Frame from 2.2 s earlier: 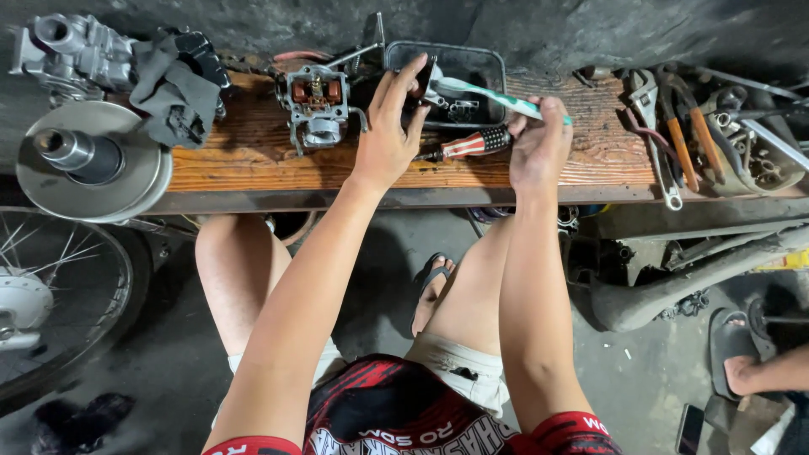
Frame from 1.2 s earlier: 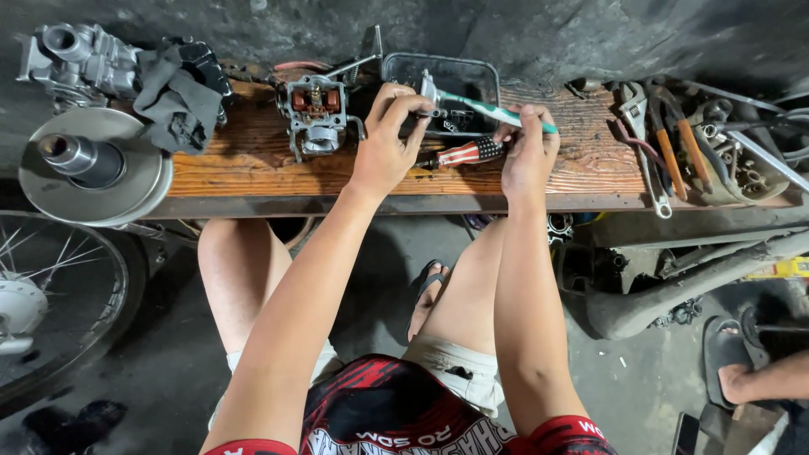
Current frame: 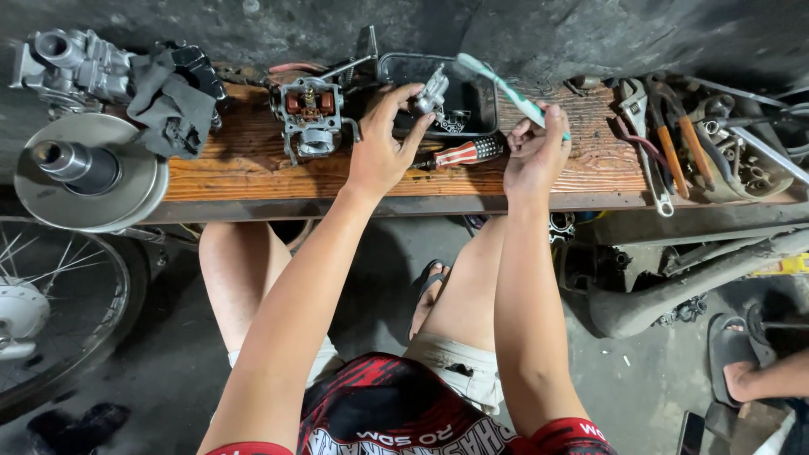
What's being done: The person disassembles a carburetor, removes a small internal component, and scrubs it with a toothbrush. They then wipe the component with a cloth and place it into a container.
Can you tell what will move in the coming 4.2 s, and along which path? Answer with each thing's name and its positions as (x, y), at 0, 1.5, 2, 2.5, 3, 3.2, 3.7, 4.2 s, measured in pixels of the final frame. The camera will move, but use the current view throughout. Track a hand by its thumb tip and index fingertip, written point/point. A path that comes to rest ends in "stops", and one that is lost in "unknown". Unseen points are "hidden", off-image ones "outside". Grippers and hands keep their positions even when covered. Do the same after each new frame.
green and white toothbrush: (513, 96) (491, 108) (504, 101) (497, 115) (503, 108) (500, 120) stops
right hand: (553, 109)/(542, 107) (530, 112)/(521, 114) (540, 111)/(532, 112) (539, 116)/(535, 122) (544, 116)/(539, 120) (538, 117)/(536, 124) stops

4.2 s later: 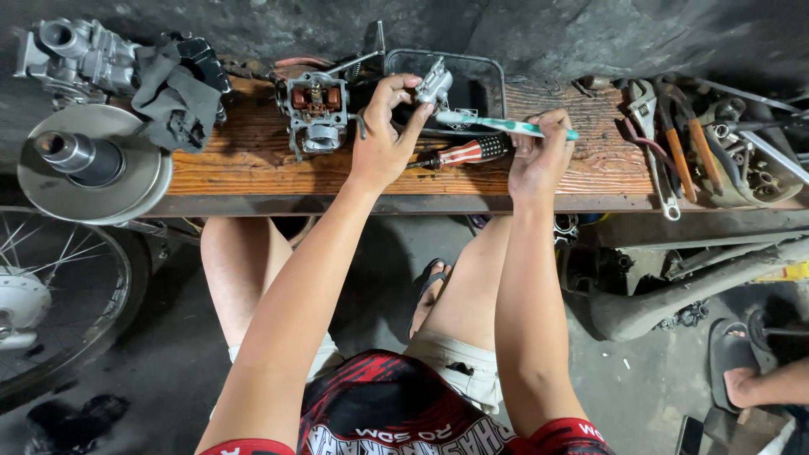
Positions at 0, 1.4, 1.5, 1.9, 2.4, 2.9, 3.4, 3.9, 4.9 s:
green and white toothbrush: (507, 125) (515, 98) (508, 102) (511, 107) (526, 102) (512, 104) (506, 110) (508, 120) (505, 118)
silver carburetor float bowl: (434, 85) (434, 90) (433, 89) (434, 92) (435, 89) (435, 94) stops
left hand: (429, 110)/(417, 83) (429, 114)/(414, 97) (430, 114)/(414, 98) (427, 114)/(422, 85) (435, 116)/(431, 109) (429, 121)/(431, 113) (424, 126)/(424, 102) stops
right hand: (548, 121)/(546, 128) (553, 109)/(544, 112) (551, 109)/(542, 112) (544, 112)/(540, 116) (560, 115)/(550, 114) (559, 114)/(547, 115) (547, 116)/(543, 120) stops

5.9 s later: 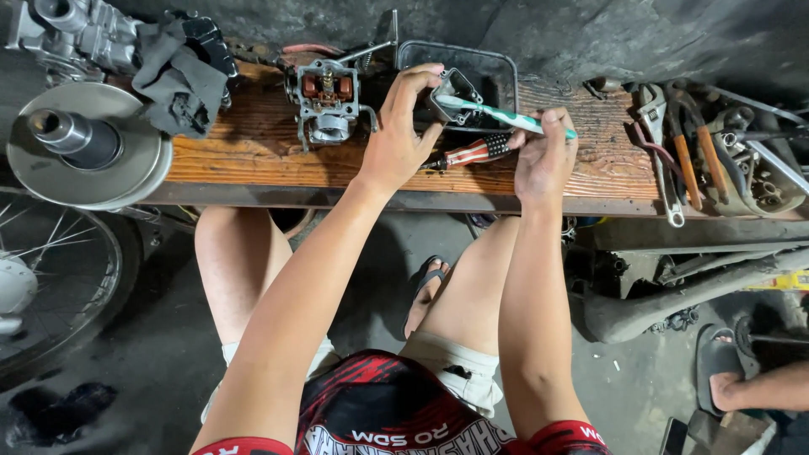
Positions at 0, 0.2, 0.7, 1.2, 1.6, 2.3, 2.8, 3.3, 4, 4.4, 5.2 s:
green and white toothbrush: (507, 118) (503, 114) (517, 101) (509, 102) (526, 106) (516, 113) (499, 122) (498, 111) stops
silver carburetor float bowl: (455, 96) (453, 95) (454, 94) (450, 98) (450, 93) (464, 101) (465, 92) (475, 78) (469, 85) (455, 91) (447, 92)
dark gray cloth: (180, 83) (180, 83) (180, 83) (180, 83) (180, 83) (180, 83) (180, 83) (180, 83) (180, 83) (180, 83) (110, 56)
left hand: (439, 125)/(437, 85) (447, 118)/(434, 76) (453, 119)/(437, 74) (444, 122)/(432, 66) (442, 122)/(445, 78) (462, 120)/(441, 103) (460, 113)/(437, 94) (469, 96)/(450, 85) (471, 89)/(442, 21) (329, 35)/(316, 8) (142, 52)/(107, 36)
right hand: (551, 116)/(546, 125) (545, 117)/(539, 122) (563, 112)/(549, 110) (554, 110)/(539, 110) (571, 116)/(563, 122) (548, 105)/(565, 83) (536, 125)/(547, 115) (490, 126)/(517, 89) (460, 116)/(489, 75) (448, 125)/(485, 61) (443, 131)/(477, 76)

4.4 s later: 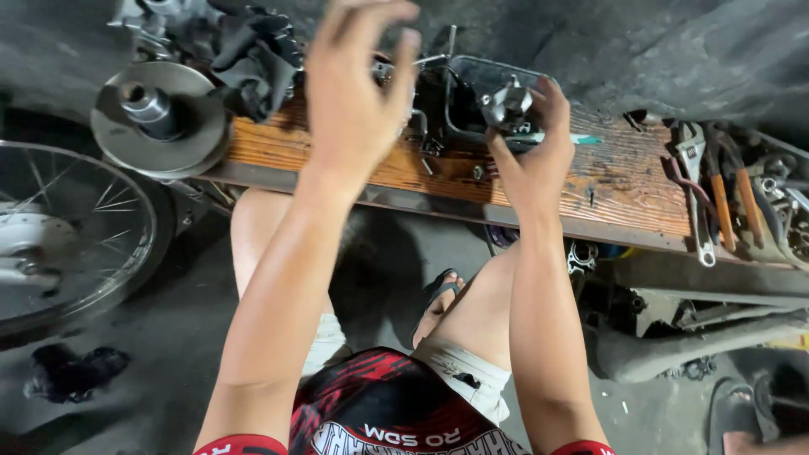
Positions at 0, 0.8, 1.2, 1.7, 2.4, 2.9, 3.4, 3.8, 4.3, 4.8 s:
silver carburetor float bowl: (507, 106) (499, 106) (516, 110) (514, 145) (510, 138) (501, 149) (500, 165) (498, 150) stops
dark gray cloth: (252, 68) (218, 36) (468, 129) (509, 115) (486, 138) (473, 134) (481, 143) (468, 146) (470, 158) (471, 144)
left hand: (409, 40)/(404, 15) (243, 36)/(219, 19) (482, 128)/(466, 112) (514, 127)/(509, 114) (497, 142)/(490, 122) (474, 142)/(469, 148) (490, 152)/(486, 139) (483, 149)/(477, 139) (481, 154)/(508, 121) (483, 150)/(474, 136)
right hand: (495, 137)/(539, 82) (489, 142)/(530, 94) (497, 153)/(538, 95) (485, 180)/(524, 133) (514, 158)/(527, 123) (491, 163)/(516, 146) (487, 183)/(507, 157) (489, 163)/(522, 141) (488, 166)/(510, 133) (469, 171)/(513, 133)

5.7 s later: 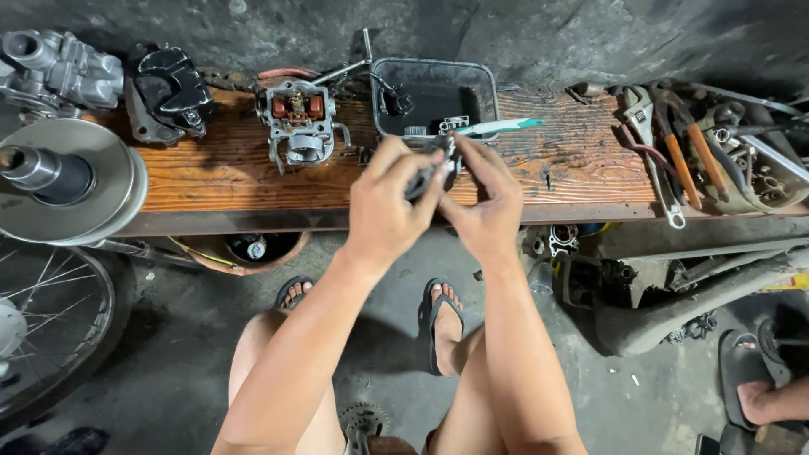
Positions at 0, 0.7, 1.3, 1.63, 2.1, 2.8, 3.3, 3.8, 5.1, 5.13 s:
silver carburetor float bowl: (449, 157) (455, 163) (450, 152) (447, 148) (436, 145) (433, 160) (410, 144) (409, 141) (408, 153) (411, 153)
dark gray cloth: (423, 174) (409, 174) (430, 216) (428, 218) (428, 217) (457, 190) (443, 165) (439, 161) (435, 200) (438, 200)
left hand: (447, 169)/(442, 162) (415, 162)/(435, 150) (436, 161)/(444, 141) (440, 163)/(448, 133) (424, 154)/(443, 136) (428, 162)/(437, 149) (407, 149)/(418, 134) (401, 144)/(416, 134) (404, 160)/(418, 145) (409, 159)/(423, 144)
right hand: (431, 180)/(453, 140) (435, 196)/(468, 144) (425, 196)/(462, 136) (425, 181)/(439, 148) (445, 178)/(448, 146) (478, 77)/(471, 104) (417, 39)/(427, 86) (415, 34)/(419, 68) (441, 162)/(443, 159) (449, 160)/(449, 157)

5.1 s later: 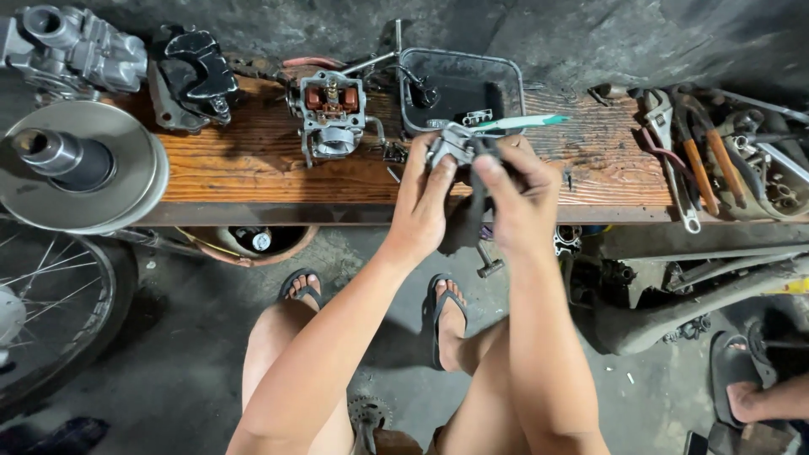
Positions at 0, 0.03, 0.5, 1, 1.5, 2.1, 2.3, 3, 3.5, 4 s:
silver carburetor float bowl: (453, 148) (456, 148) (460, 144) (466, 148) (461, 145) (468, 135) (467, 139) (474, 151) (471, 158) (463, 159)
dark gray cloth: (473, 196) (475, 196) (488, 151) (496, 162) (482, 175) (500, 177) (473, 184) (481, 187) (475, 193) (476, 202)
left hand: (451, 155)/(462, 140) (456, 155)/(467, 139) (464, 161)/(460, 158) (472, 161)/(469, 152) (468, 167)/(470, 157) (469, 160)/(469, 153) (471, 166)/(471, 167) (472, 175)/(466, 106) (474, 175)/(465, 105) (472, 194)/(461, 114)
right hand: (481, 159)/(482, 155) (489, 157)/(488, 153) (487, 156)/(486, 148) (521, 132)/(505, 123) (482, 152)/(482, 143) (525, 136)/(529, 135) (496, 146)/(498, 144) (488, 146)/(491, 128) (489, 150)/(485, 135) (479, 164)/(479, 155)

